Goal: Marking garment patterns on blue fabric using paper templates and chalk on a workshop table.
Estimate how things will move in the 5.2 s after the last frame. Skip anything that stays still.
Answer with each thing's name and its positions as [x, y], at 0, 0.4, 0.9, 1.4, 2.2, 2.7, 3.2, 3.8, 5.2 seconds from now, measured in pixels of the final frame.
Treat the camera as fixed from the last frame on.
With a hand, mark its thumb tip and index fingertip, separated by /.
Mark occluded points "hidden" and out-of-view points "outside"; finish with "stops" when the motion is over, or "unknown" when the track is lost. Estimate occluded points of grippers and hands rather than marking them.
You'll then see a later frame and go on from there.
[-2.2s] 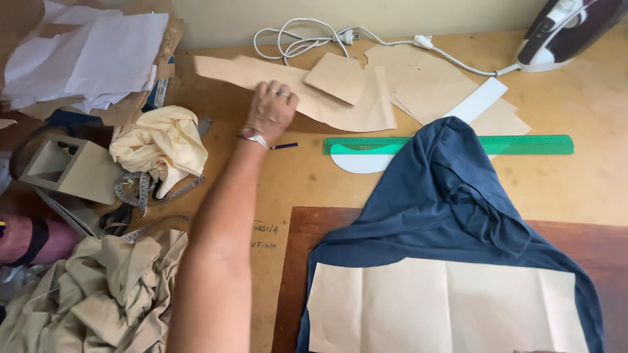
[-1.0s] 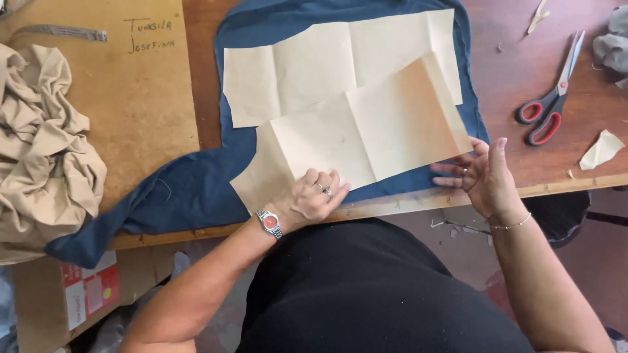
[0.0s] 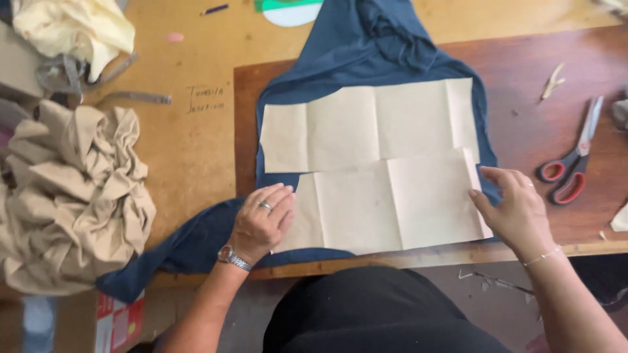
blue fabric: [368, 71] [368, 71] [364, 61] [357, 65] [368, 66] [367, 72] [368, 74] [366, 62] [366, 62]
left hand: [297, 211]/[295, 198] [301, 99]/[304, 92] [304, 22]/[307, 26] [253, 11]/[257, 14] [263, 41]/[264, 26] [313, 92]/[296, 65] [300, 87]/[281, 56] [323, 130]/[312, 92] [280, 234]/[270, 225]
right hand: [476, 194]/[484, 172] [454, 100]/[459, 86] outside [430, 28]/[429, 32] [461, 30]/[472, 20] [452, 56]/[464, 55] [461, 48]/[467, 43] [408, 109]/[423, 72] [461, 218]/[494, 200]

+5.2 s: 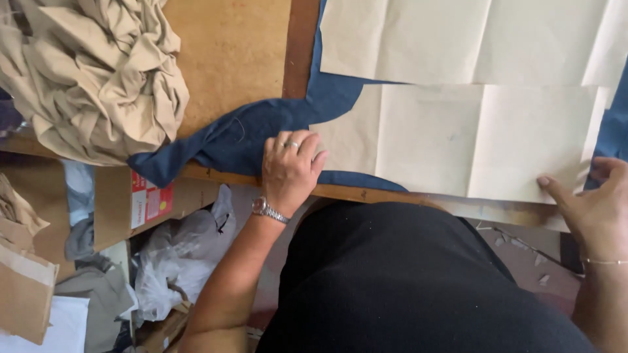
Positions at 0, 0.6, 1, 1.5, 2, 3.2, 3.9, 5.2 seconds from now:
paper bodice template with shallow curves: [476, 34] [476, 34] [476, 34] [478, 28] outside [484, 25] stops
blue fabric: [329, 96] [329, 96] [329, 96] [329, 96] [329, 96] [329, 96] [329, 96] [331, 76]
left hand: [325, 153]/[318, 141] [341, 146]/[320, 129] [344, 90]/[337, 92] [366, 66]/[365, 68] [376, 57]/[375, 53] [371, 164]/[375, 161] [370, 150]/[366, 153] [306, 137]/[281, 93]
right hand: [543, 178]/[599, 165] [544, 182]/[595, 171] [581, 133]/[596, 127] [598, 69]/[613, 75] [618, 57]/outside [585, 159]/[591, 170] [580, 162]/[587, 170] [574, 173]/[594, 171]

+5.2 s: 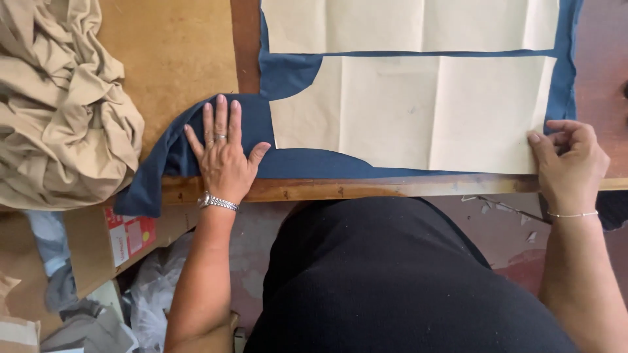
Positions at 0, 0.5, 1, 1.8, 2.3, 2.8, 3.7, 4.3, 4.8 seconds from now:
paper bodice template with deep curved cutout: [422, 113] [429, 113] [423, 108] [400, 117] [413, 115] stops
blue fabric: [285, 76] outside stops
left hand: [269, 143]/[235, 103] [282, 145]/[279, 132] [401, 165]/[425, 128] [399, 165]/[416, 123] [402, 163]/[420, 125] [397, 134]/[403, 96] [416, 60]/[427, 0] [356, 137]/[360, 99] [356, 144]/[361, 107]
right hand: [536, 133]/[553, 129] [537, 134]/[551, 127] [535, 130]/[542, 115] [534, 134]/[538, 116] [460, 121]/[459, 98] [417, 113]/[434, 62] [419, 109]/[434, 58] [421, 111]/[436, 61] [491, 125]/[500, 90]

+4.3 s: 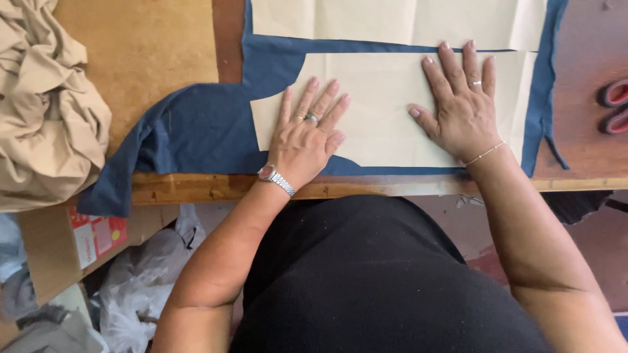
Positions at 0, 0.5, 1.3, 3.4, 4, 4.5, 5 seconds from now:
pink tailor's chalk: hidden hidden hidden hidden [196, 155] [197, 122] [262, 75]
left hand: [344, 134]/[349, 95] [345, 141]/[350, 103] [350, 138]/[361, 94] [341, 143]/[335, 96] [331, 124]/[328, 123] [348, 136]/[341, 94] [339, 137]/[332, 89]
right hand: [411, 109]/[427, 58] [478, 126]/[488, 90] outside [128, 17]/[166, 71] [211, 152]/[223, 150] [213, 120]/[212, 116] [276, 75]/[273, 66]

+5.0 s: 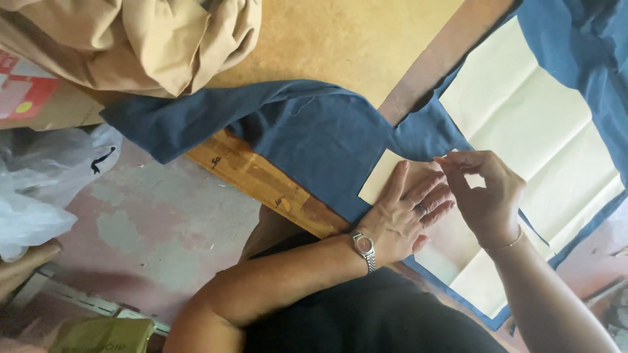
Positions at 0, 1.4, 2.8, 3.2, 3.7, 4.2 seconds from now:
pink tailor's chalk: [439, 159] [379, 181] [419, 165] [407, 161] [440, 164] [448, 162]
left hand: [431, 239]/[456, 198] [434, 239]/[425, 218] [429, 235]/[442, 202] [429, 236]/[437, 206] [429, 237]/[446, 202] [427, 237]/[448, 201]
right hand: [442, 164]/[453, 160] [401, 207]/[378, 179] [441, 165]/[431, 167] [425, 162]/[417, 164] [456, 160]/[446, 165] [462, 159]/[453, 163]

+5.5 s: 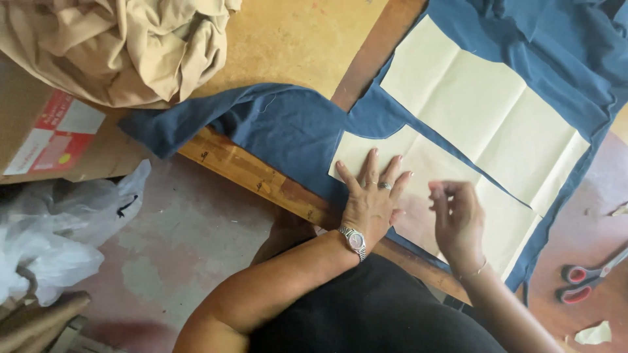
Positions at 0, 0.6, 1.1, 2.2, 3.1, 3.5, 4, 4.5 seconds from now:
pink tailor's chalk: [434, 185] [420, 224] [357, 193] [372, 197] [395, 234] [393, 223] [398, 232] [408, 239]
left hand: [401, 209]/[411, 172] [339, 168]/[391, 167] [341, 168]/[399, 194] [337, 161]/[398, 191] [335, 162]/[398, 191] [334, 163]/[397, 191] [336, 162]/[398, 189] [353, 188]/[398, 192]
right hand: [436, 184]/[439, 185] [416, 224]/[421, 224] [369, 203]/[365, 191] [378, 215]/[378, 203] [399, 248]/[403, 240] [398, 234]/[401, 225] [401, 246]/[404, 237] [413, 245]/[412, 243]

